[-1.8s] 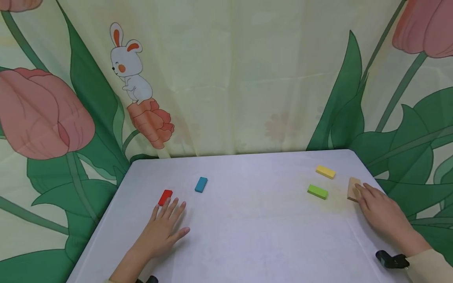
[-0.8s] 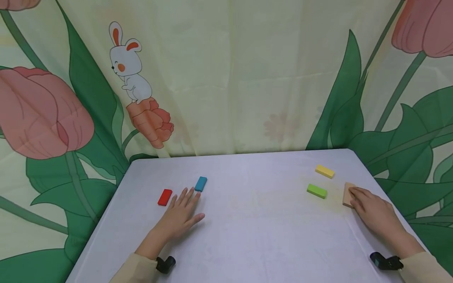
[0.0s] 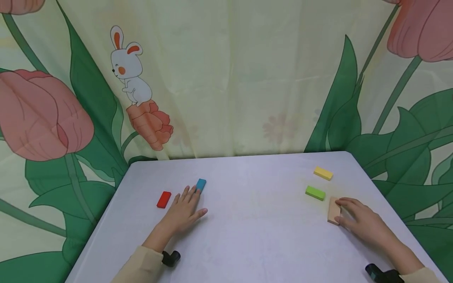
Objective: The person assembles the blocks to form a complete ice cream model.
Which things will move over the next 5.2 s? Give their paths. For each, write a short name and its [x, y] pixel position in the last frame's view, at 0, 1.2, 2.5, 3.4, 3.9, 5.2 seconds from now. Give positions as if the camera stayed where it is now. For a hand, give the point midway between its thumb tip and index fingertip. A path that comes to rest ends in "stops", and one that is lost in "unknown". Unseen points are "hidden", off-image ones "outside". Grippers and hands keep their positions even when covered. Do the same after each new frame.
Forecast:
plain wooden long block: [334, 211] [290, 227] [264, 240] [262, 243] stops
blue block: [201, 186] [202, 188] [219, 193] [239, 200] [249, 205] [253, 209]
left hand: [205, 202] [208, 203] [218, 209] [236, 214] [246, 218] [247, 209]
right hand: [338, 211] [293, 227] [266, 241] [263, 244] [263, 243] [267, 207]

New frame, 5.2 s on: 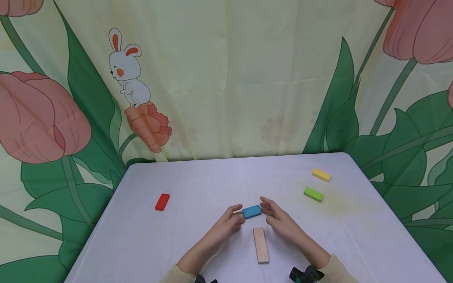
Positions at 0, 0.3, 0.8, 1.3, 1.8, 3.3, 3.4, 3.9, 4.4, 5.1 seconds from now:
blue block: [252, 211] [252, 210] [254, 215] [255, 219] [255, 222] stops
green block: [314, 194] [314, 194] [314, 194] [314, 194] [314, 194] [314, 194] [314, 194] [314, 194] [313, 193] [297, 196]
left hand: [246, 211] [246, 211] [246, 214] [248, 219] [249, 223] [268, 248] stops
right hand: [266, 209] [265, 210] [267, 215] [267, 221] [268, 224] [293, 213] [298, 210] [322, 193] [322, 195] [306, 196]

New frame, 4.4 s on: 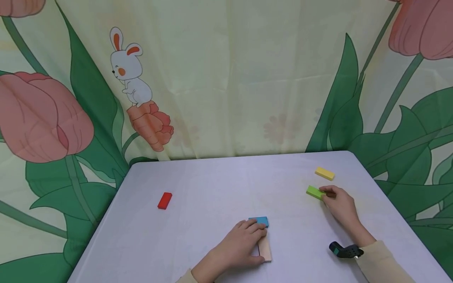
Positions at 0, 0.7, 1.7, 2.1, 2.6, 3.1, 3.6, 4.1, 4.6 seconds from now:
green block: [316, 192] [299, 194] [266, 202] [258, 206] [256, 209] [256, 210] stops
right hand: [325, 193] [308, 194] [275, 201] [267, 205] [264, 207] [268, 201] [274, 201] [273, 206] [273, 209]

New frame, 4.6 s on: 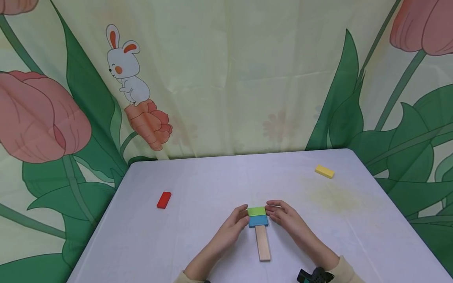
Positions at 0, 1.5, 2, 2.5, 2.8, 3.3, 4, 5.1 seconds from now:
yellow block: [324, 171] [325, 171] [325, 171] [323, 171] [321, 172] [319, 173] [314, 173] [299, 177]
left hand: [252, 211] [267, 242] stops
right hand: [273, 207] [330, 174] [337, 174] [335, 175] [333, 175] [330, 175] [325, 175] [310, 179]

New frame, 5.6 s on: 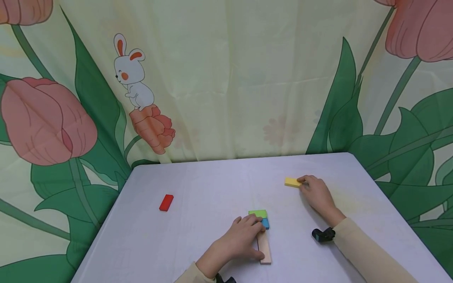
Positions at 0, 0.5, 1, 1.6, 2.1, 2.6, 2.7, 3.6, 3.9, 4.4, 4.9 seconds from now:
yellow block: [293, 182] [284, 185] [279, 186] [272, 188] [266, 189] [260, 191] [259, 191] [255, 195] stops
right hand: [303, 184] [295, 186] [288, 187] [281, 189] [276, 189] [269, 191] [268, 192] [264, 194] [269, 189] stops

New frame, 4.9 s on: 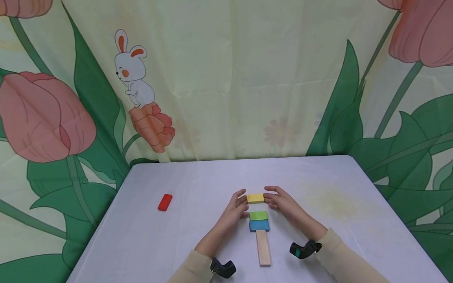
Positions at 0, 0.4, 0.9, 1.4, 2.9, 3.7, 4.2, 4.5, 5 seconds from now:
yellow block: [256, 198] [257, 201] [258, 204] stops
red block: [165, 203] [165, 203] [165, 203] [165, 203] [165, 203] [166, 201] [165, 202] [165, 202] [174, 200]
left hand: [249, 198] [251, 200] [252, 203] [253, 206] [205, 196] [168, 199] [162, 204] [164, 204] [172, 202]
right hand: [269, 193] [270, 196] [272, 200] [270, 202] [264, 246] [262, 245] unknown

